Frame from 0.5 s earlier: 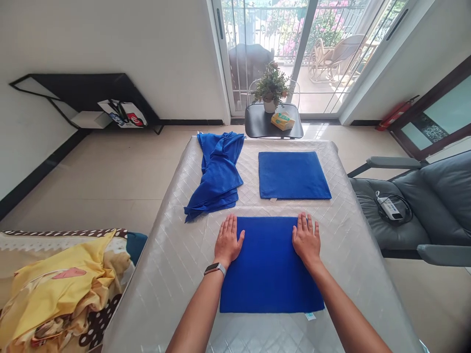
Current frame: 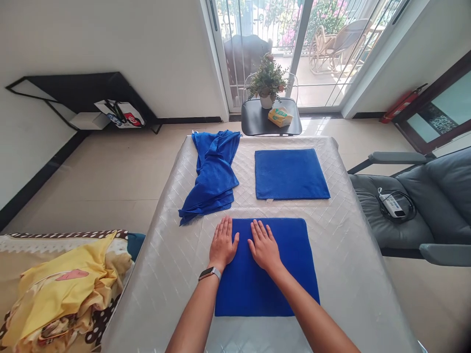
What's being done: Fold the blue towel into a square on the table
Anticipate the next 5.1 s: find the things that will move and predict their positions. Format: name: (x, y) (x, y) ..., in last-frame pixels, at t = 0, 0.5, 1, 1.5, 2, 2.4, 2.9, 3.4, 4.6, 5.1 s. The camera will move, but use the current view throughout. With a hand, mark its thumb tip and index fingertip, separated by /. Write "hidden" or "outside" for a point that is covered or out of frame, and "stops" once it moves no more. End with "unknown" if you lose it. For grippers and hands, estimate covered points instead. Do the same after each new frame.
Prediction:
blue towel: (266, 266) (266, 266) (266, 266) (266, 266) (266, 266) (266, 266) (266, 266) (266, 266) (270, 267) (364, 305)
right hand: (250, 240)/(251, 223) (295, 228)/(296, 213) (294, 228)/(296, 213) (283, 229)/(288, 213) (275, 240)/(278, 222) (300, 231)/(300, 216) (302, 218)/(298, 217) (301, 220)/(298, 217) (305, 220)/(303, 217) (385, 230)/(378, 225)

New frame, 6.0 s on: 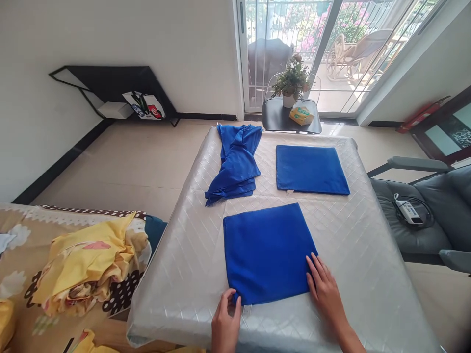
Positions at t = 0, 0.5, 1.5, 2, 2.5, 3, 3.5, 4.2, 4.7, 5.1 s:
blue towel: (269, 253) (269, 255) (282, 265) (285, 265) (285, 265) (287, 255) stops
left hand: (239, 298)/(235, 292) (233, 302)/(228, 299) (240, 307)/(236, 306) (247, 216)/(243, 217) (248, 215)/(246, 215) (251, 209)/(247, 206) (322, 233)/(322, 217) (264, 223)/(259, 206) (276, 221)/(267, 205) (319, 236)/(310, 218)
right hand: (308, 275)/(307, 256) (321, 309)/(324, 286) (342, 269)/(337, 267) (324, 223)/(323, 226) (322, 221)/(322, 226) (323, 216)/(322, 213) (314, 230)/(317, 213) (312, 227)/(317, 212) (311, 234)/(316, 218) (313, 234)/(318, 219)

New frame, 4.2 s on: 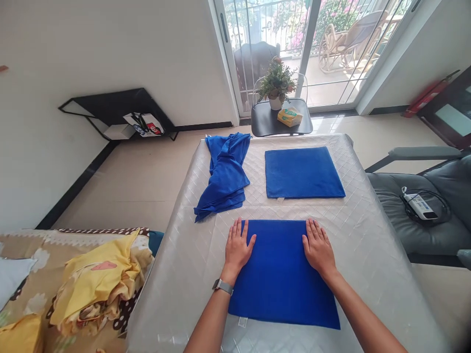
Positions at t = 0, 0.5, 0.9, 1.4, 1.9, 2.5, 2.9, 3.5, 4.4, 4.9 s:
left hand: (254, 236)/(247, 219) (265, 233)/(255, 218) (311, 248)/(302, 228) (261, 272)/(248, 253) (257, 280)/(245, 260) (257, 280)/(245, 261) (252, 287)/(241, 266) (310, 295)/(303, 269) (284, 308)/(282, 286) (283, 311)/(278, 288)
right hand: (304, 237)/(308, 220) (304, 244)/(308, 228) (307, 245)/(309, 229) (306, 244)/(308, 226) (308, 260)/(311, 241) (308, 292)/(316, 273) (309, 292)/(315, 273) (311, 293)/(315, 273) (310, 291)/(316, 272) (309, 291)/(313, 268)

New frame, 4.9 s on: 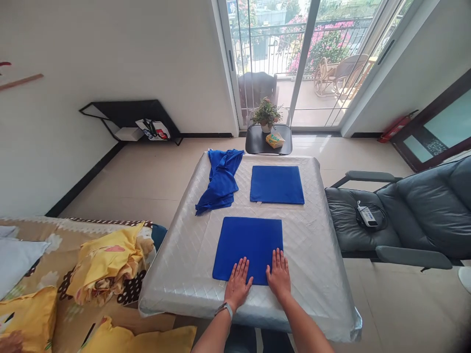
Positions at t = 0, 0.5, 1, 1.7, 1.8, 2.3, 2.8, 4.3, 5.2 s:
left hand: (251, 277)/(249, 261) (243, 277)/(244, 259) (248, 259)/(244, 244) (230, 265)/(225, 251) (230, 265)/(225, 251) (268, 247)/(266, 232) (234, 246)/(228, 234) (274, 233)/(272, 219) (236, 227)/(235, 215)
right hand: (270, 265)/(275, 250) (272, 266)/(275, 251) (270, 261)/(274, 247) (271, 261)/(274, 247) (271, 261)/(274, 248) (272, 247)/(275, 234) (272, 247)/(276, 234) (273, 234)/(274, 221) (272, 233)/(274, 220)

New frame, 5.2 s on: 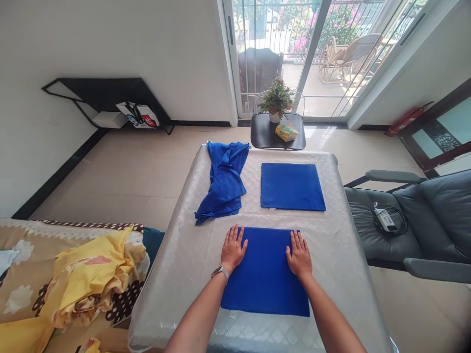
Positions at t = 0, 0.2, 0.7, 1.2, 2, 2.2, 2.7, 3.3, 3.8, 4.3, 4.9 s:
left hand: (246, 240)/(244, 226) (246, 240)/(244, 226) (246, 240)/(244, 226) (246, 240)/(244, 226) (286, 246)/(284, 231) (259, 244)/(256, 229) (241, 241)/(235, 227) (245, 240)/(236, 226) (297, 246)/(295, 231) (261, 243)/(256, 228) (247, 240)/(240, 226)

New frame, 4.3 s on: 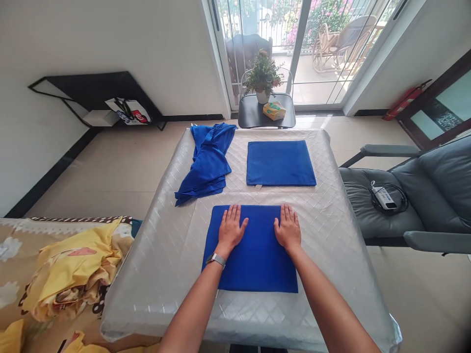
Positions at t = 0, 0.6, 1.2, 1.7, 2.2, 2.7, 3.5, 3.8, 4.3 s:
left hand: (246, 220)/(240, 205) (231, 218)/(223, 204) (232, 218)/(222, 204) (231, 218)/(222, 205) (281, 236)/(277, 218) (237, 238)/(227, 222) (271, 271)/(266, 248) (230, 272)/(220, 253) (232, 281)/(224, 261)
right hand: (277, 219)/(283, 204) (277, 219)/(283, 204) (277, 219)/(282, 205) (277, 219)/(283, 206) (274, 232)/(274, 218) (272, 230)/(276, 215) (275, 267)/(280, 250) (274, 265)/(280, 249) (275, 277)/(283, 260)

